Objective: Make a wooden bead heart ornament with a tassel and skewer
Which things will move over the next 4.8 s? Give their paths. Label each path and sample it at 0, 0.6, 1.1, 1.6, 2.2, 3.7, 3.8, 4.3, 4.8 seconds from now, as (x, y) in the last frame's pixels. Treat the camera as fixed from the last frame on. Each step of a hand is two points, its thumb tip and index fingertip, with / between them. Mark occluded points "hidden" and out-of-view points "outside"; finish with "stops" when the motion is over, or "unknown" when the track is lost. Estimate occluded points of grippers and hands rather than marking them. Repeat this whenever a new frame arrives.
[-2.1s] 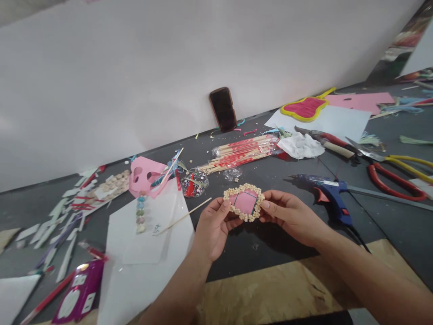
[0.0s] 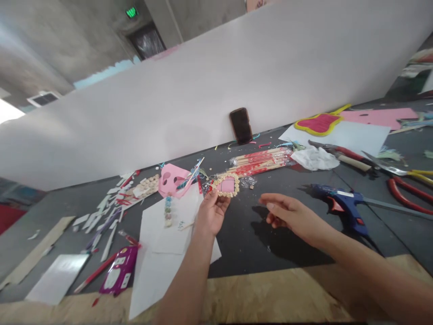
pink heart ornament with wooden bead border: (227, 185) (237, 189) (240, 195) (255, 207) (264, 212) (264, 217) (265, 218) (264, 223) (256, 212)
left hand: (218, 189)/(217, 190) (227, 192)/(225, 194) (233, 195)/(228, 196) (243, 201)/(243, 203) (247, 202)/(253, 206) (255, 206)/(255, 208) (258, 209)/(257, 209) (260, 212)/(261, 213) (245, 201)/(246, 202)
right hand: (264, 202)/(260, 198) (250, 204)/(255, 210) (344, 185)/(361, 205) unknown

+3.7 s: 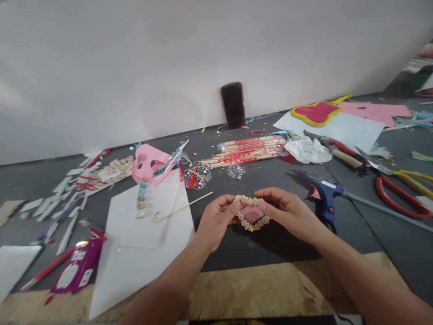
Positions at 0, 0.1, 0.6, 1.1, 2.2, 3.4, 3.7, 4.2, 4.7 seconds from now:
pink heart ornament with wooden bead border: (252, 213) (253, 215) (251, 220) (244, 207) (240, 211) (246, 207) (255, 220) (250, 215) (250, 217)
left hand: (242, 201)/(243, 202) (245, 205)/(245, 204) (248, 208)/(248, 208) (232, 194)/(233, 195) (238, 200)/(238, 198) (233, 195)/(235, 196) (242, 204)/(242, 204) (242, 203)/(242, 201) (244, 206)/(245, 205)
right hand: (257, 204)/(253, 197) (255, 206)/(251, 201) (251, 213)/(249, 213) (264, 194)/(255, 199) (256, 222)/(249, 214) (256, 211)/(252, 213) (258, 202)/(250, 209) (255, 205)/(251, 204) (254, 206)/(250, 208)

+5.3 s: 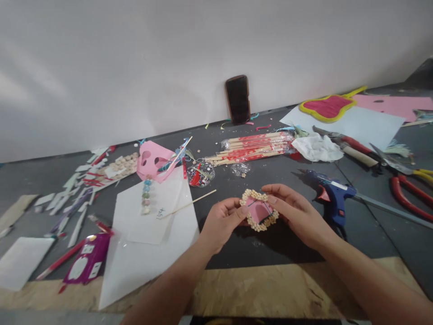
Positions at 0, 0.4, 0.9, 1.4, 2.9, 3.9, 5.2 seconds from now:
pink heart ornament with wooden bead border: (258, 210) (264, 218) (262, 213) (239, 189) (230, 190) (248, 215) (248, 213)
left hand: (252, 207)/(254, 206) (259, 214)/(260, 213) (254, 209)/(254, 209) (230, 189)/(230, 191) (224, 185)/(224, 183) (238, 204)/(242, 201) (238, 204)/(241, 200)
right hand: (266, 197)/(261, 192) (260, 204)/(255, 204) (267, 194)/(256, 195) (297, 174)/(285, 191) (252, 150)/(253, 143) (251, 204)/(242, 198) (265, 205)/(257, 189)

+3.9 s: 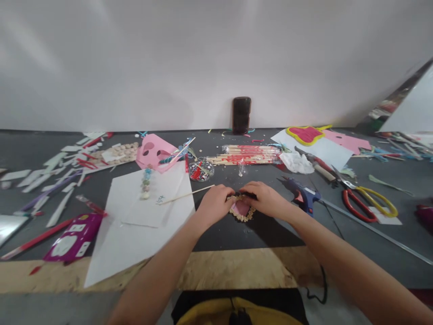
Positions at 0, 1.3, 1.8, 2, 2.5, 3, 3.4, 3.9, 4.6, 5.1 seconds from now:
pink heart ornament with wooden bead border: (242, 208) (242, 204) (247, 202) (247, 206) (248, 207) (248, 208) (251, 196) (250, 194) (247, 189) (248, 189)
left hand: (234, 198)/(236, 196) (235, 196)/(237, 194) (240, 182)/(236, 179) (243, 189)/(237, 184) (243, 196)/(237, 188) (244, 195)/(238, 189) (247, 194)/(243, 189) (247, 195)/(247, 191) (246, 192)/(242, 188) (235, 184)/(240, 187)
right hand: (245, 198)/(238, 194) (257, 198)/(251, 187) (257, 193)/(250, 192) (256, 195)/(249, 195) (258, 190)/(248, 193) (257, 192)/(249, 193) (262, 187)/(256, 185) (267, 185)/(259, 182) (263, 190)/(256, 189) (264, 189)/(256, 187)

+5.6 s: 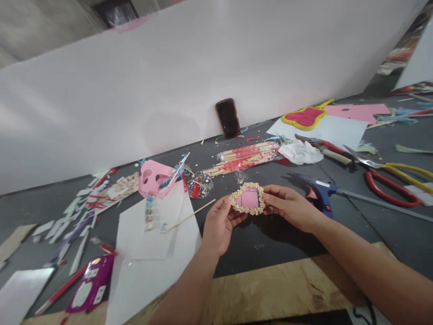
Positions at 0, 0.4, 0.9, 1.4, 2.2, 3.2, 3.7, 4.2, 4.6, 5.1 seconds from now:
pink heart ornament with wooden bead border: (248, 199) (254, 209) (253, 219) stops
left hand: (232, 198)/(236, 197) (242, 203)/(244, 203) (240, 220)/(236, 207) (257, 247)/(241, 219) (262, 248)/(244, 220) (264, 252)/(243, 221) (233, 238)/(227, 214) (216, 251)/(214, 272) (219, 281)/(226, 284) (211, 282)/(214, 284)
right hand: (263, 196)/(255, 193) (262, 194)/(258, 199) (270, 208)/(263, 197) (265, 231)/(261, 202) (263, 229)/(260, 206) (262, 231)/(261, 205) (298, 193)/(289, 204) (357, 260)/(363, 286) (279, 256)/(269, 245) (322, 271)/(321, 284)

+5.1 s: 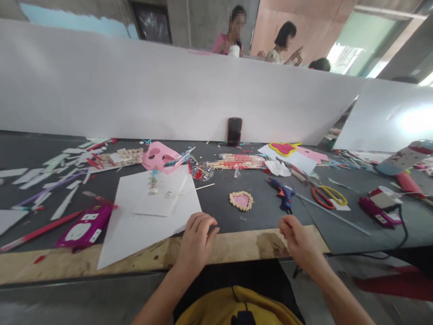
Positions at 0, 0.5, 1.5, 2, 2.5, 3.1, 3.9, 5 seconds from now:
left hand: (214, 226)/(216, 227) (225, 226)/(229, 220) (210, 225)/(217, 219) (222, 226)/(225, 220) (214, 218)/(217, 216) (210, 218)/(219, 212) (209, 218)/(219, 215) (217, 217)/(226, 212)
right hand: (283, 222)/(281, 231) (282, 221)/(280, 226) (289, 213)/(293, 227) unknown

